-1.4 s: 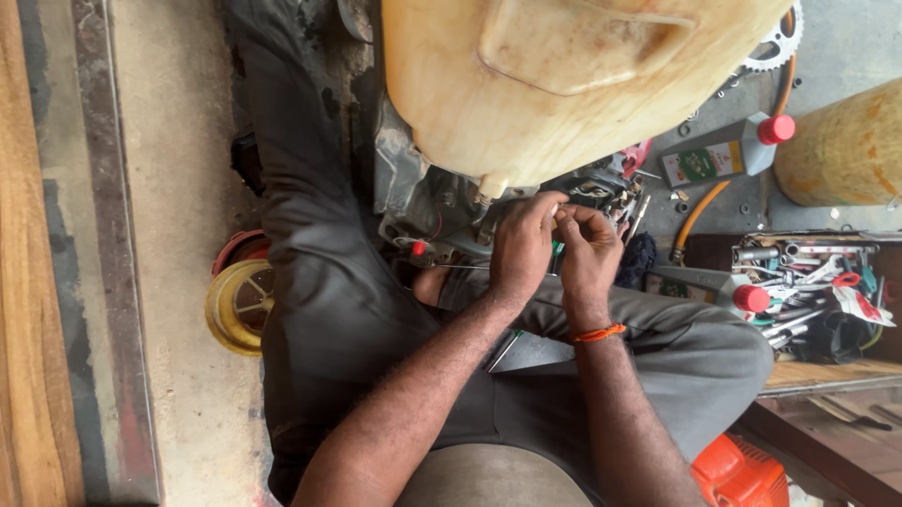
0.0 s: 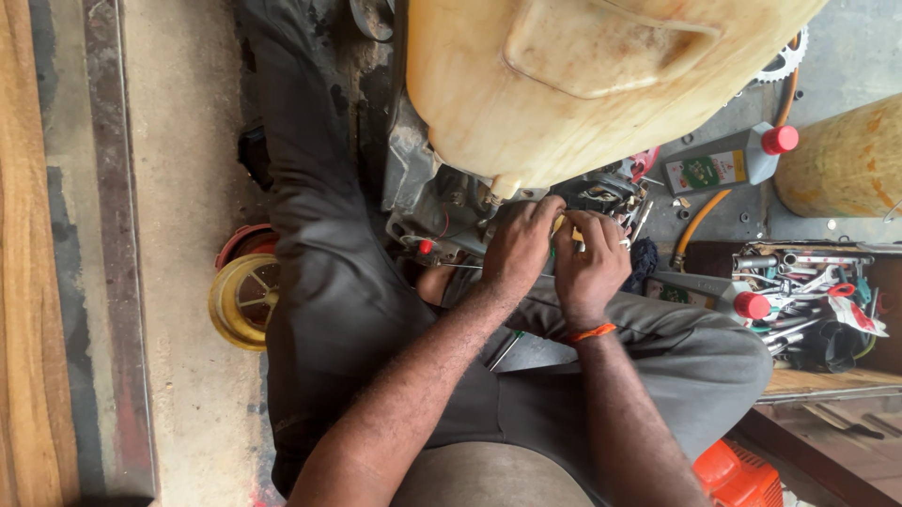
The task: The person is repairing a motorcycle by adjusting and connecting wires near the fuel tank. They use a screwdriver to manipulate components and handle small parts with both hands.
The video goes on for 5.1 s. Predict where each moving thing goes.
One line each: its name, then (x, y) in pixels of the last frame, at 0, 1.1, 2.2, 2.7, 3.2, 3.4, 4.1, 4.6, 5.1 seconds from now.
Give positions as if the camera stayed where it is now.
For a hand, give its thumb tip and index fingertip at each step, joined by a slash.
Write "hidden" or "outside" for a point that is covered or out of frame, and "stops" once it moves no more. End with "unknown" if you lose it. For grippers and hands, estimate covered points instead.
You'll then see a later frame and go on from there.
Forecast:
thin red and black wires: (562, 213) (560, 210) (550, 205) (551, 208) (553, 207) (553, 208) (553, 204) (553, 204) (543, 200)
left hand: (552, 218)/(557, 200) (550, 218)/(554, 201) (542, 215)/(540, 201) (541, 217)/(542, 202) (546, 216)/(546, 204) (549, 216)/(546, 208) (550, 218)/(545, 209) stops
right hand: (567, 218)/(571, 215) (564, 218)/(569, 211) (552, 215)/(551, 216) (564, 218)/(552, 217) (561, 210)/(555, 223) (559, 217)/(556, 227) (556, 211)/(559, 209) (556, 210)/(553, 211) (550, 197)/(555, 199)

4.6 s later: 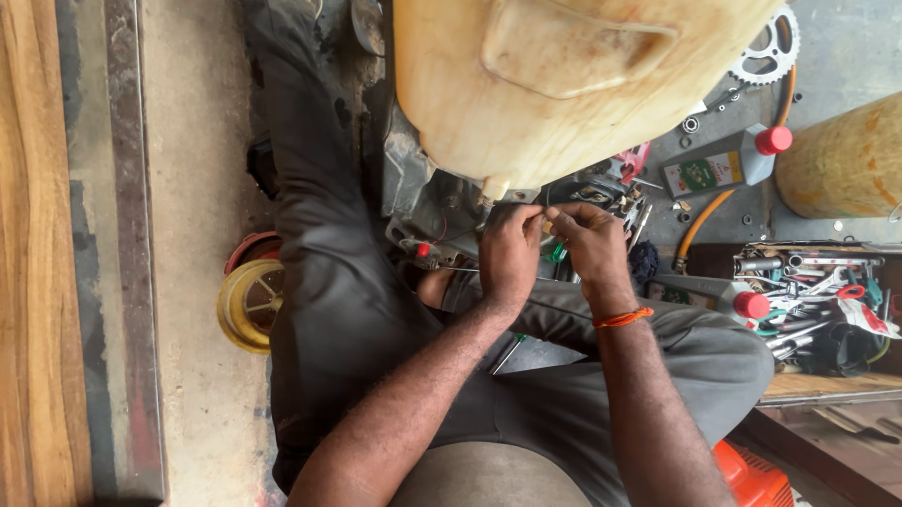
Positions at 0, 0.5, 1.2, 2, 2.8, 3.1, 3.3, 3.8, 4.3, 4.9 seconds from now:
left hand: (542, 218)/(537, 210) (539, 217)/(533, 214) (538, 214)/(542, 216) (534, 209)/(537, 211) (537, 218)/(533, 219) (539, 221)/(537, 213) (532, 223)/(533, 214) (534, 223)/(533, 215) (535, 215)/(529, 214) (529, 203)/(530, 209)

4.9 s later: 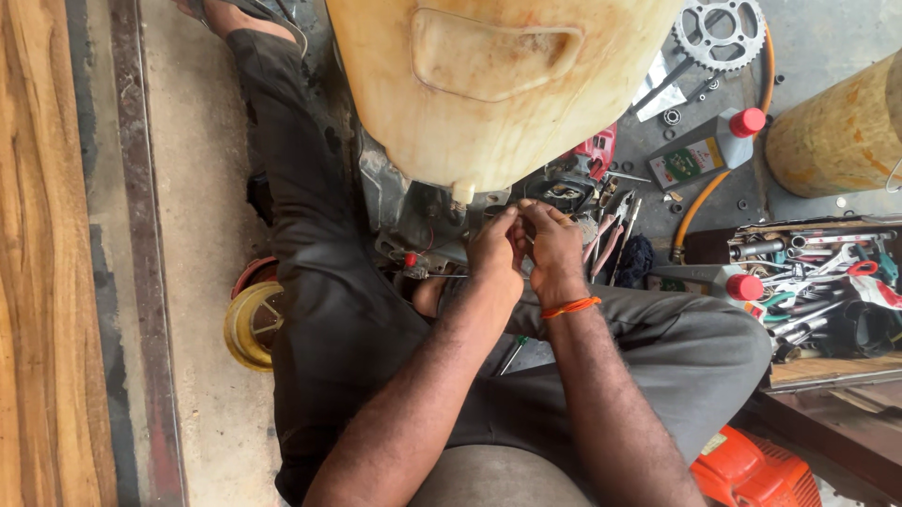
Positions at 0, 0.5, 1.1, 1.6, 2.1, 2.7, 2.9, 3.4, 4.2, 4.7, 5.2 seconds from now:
left hand: (510, 206)/(512, 211) (523, 220)/(520, 218) (512, 229)/(507, 224) (511, 225)/(505, 221) (509, 225)/(505, 220) (505, 224)/(500, 220) (507, 226)/(502, 221) (510, 224)/(505, 218) (530, 208)/(532, 213) (528, 201)/(526, 209) (529, 198)/(526, 210)
right hand: (528, 202)/(520, 205) (536, 205)/(521, 208) (524, 216)/(515, 214) (531, 219)/(513, 215) (524, 221)/(510, 214) (515, 219)/(519, 216) (517, 222)/(524, 216) (520, 216)/(515, 215) (535, 218)/(539, 211) (534, 222)/(535, 210) (540, 219)/(534, 198)

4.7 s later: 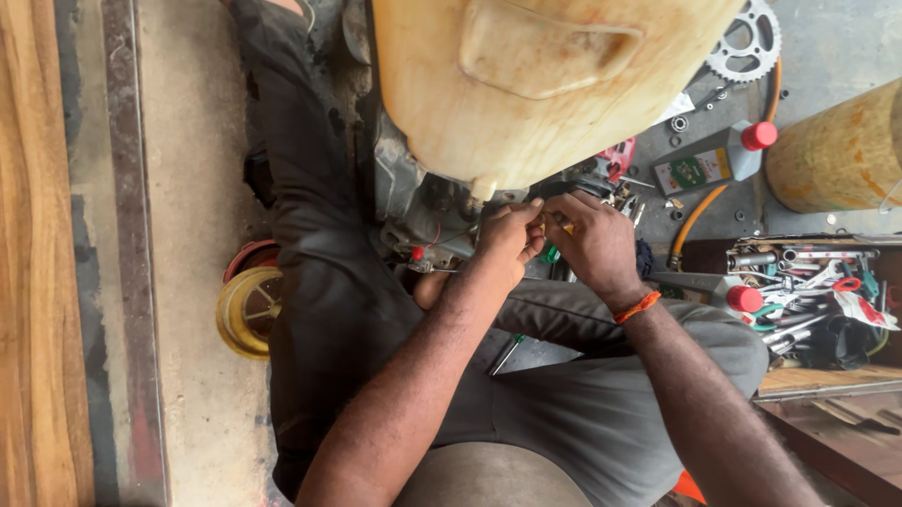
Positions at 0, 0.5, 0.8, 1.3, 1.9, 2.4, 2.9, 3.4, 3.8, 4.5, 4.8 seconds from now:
right hand: (548, 223)/(550, 211) (555, 220)/(551, 200) (565, 217)/(559, 212) (551, 215)/(547, 220) (558, 235)/(541, 209) (564, 213)/(554, 226) (554, 215)/(548, 224) (539, 223)/(536, 203) (563, 222)/(551, 215) (551, 212)/(544, 226) (549, 216)/(544, 224)

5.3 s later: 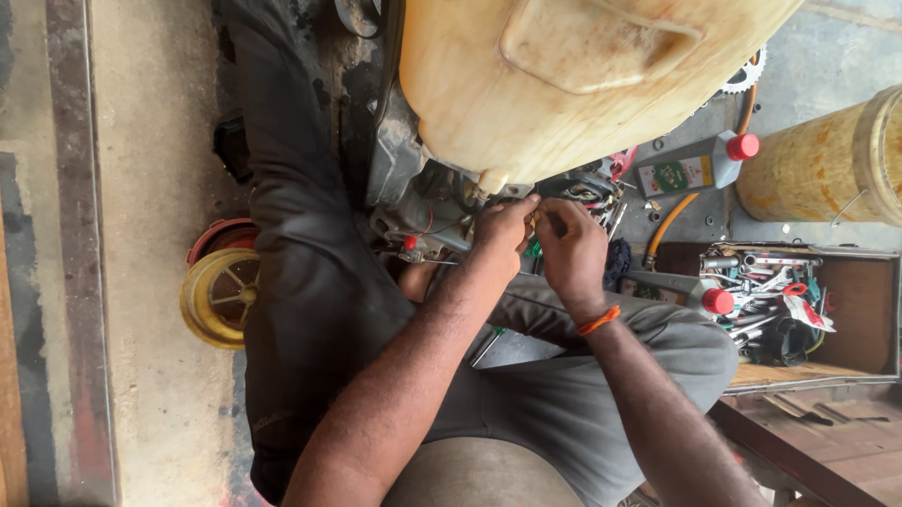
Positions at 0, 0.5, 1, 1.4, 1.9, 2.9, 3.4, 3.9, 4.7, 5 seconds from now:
thin red and black wires: (537, 203) (532, 204) (492, 236) (464, 257) (415, 249) (515, 201) (508, 212) (524, 214) (515, 221) (514, 211)
roll of black electrical tape: hidden hidden hidden hidden hidden hidden (623, 284) (543, 259) (535, 267) (537, 248)
left hand: (539, 192)/(533, 204) (523, 204)/(526, 211) (505, 217)/(506, 217) (471, 207)/(474, 208) (426, 191)/(425, 198) (514, 209)/(505, 213) (508, 229)/(510, 228) (531, 240)/(530, 234) (522, 238)/(517, 245) (507, 218)/(507, 224)
right hand: (539, 217)/(545, 205) (541, 232)/(543, 217) (507, 265)/(508, 249) (619, 310)/(651, 296) (716, 345)/(739, 347) (738, 311)/(744, 323) (634, 303)/(620, 293) (543, 260)/(536, 264) (544, 274)/(535, 278) (546, 249)/(537, 253)

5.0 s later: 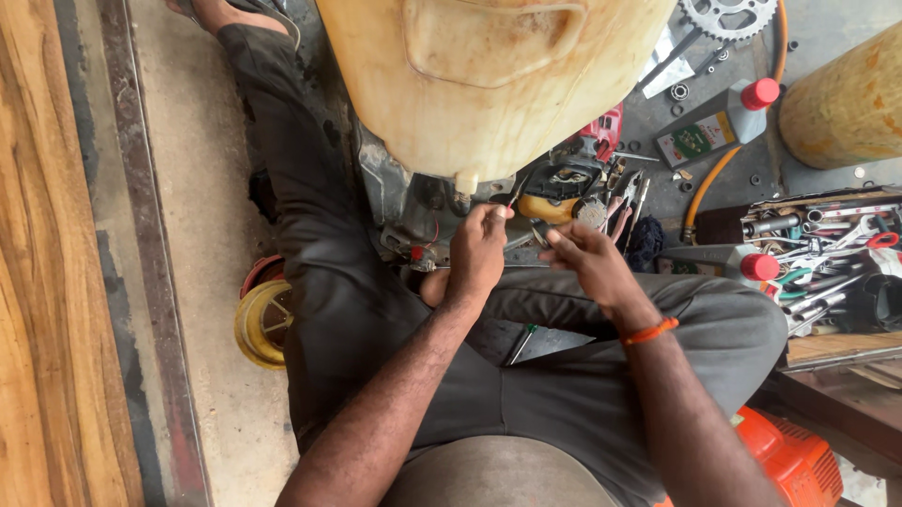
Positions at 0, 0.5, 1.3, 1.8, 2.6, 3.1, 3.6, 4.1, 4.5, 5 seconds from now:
roll of black electrical tape: (543, 234) (526, 220) (525, 219) (515, 205) (508, 204) (528, 219) (530, 208) (507, 200) (504, 202) (529, 215)
right hand: (551, 233)/(545, 239) (529, 215)/(524, 216) (532, 218)/(528, 226) (524, 206)/(519, 201) (530, 213)/(515, 208) (530, 219)/(531, 219) (539, 207)/(531, 214) (504, 200)/(518, 188) (532, 214)/(525, 201) (536, 216)/(535, 218)

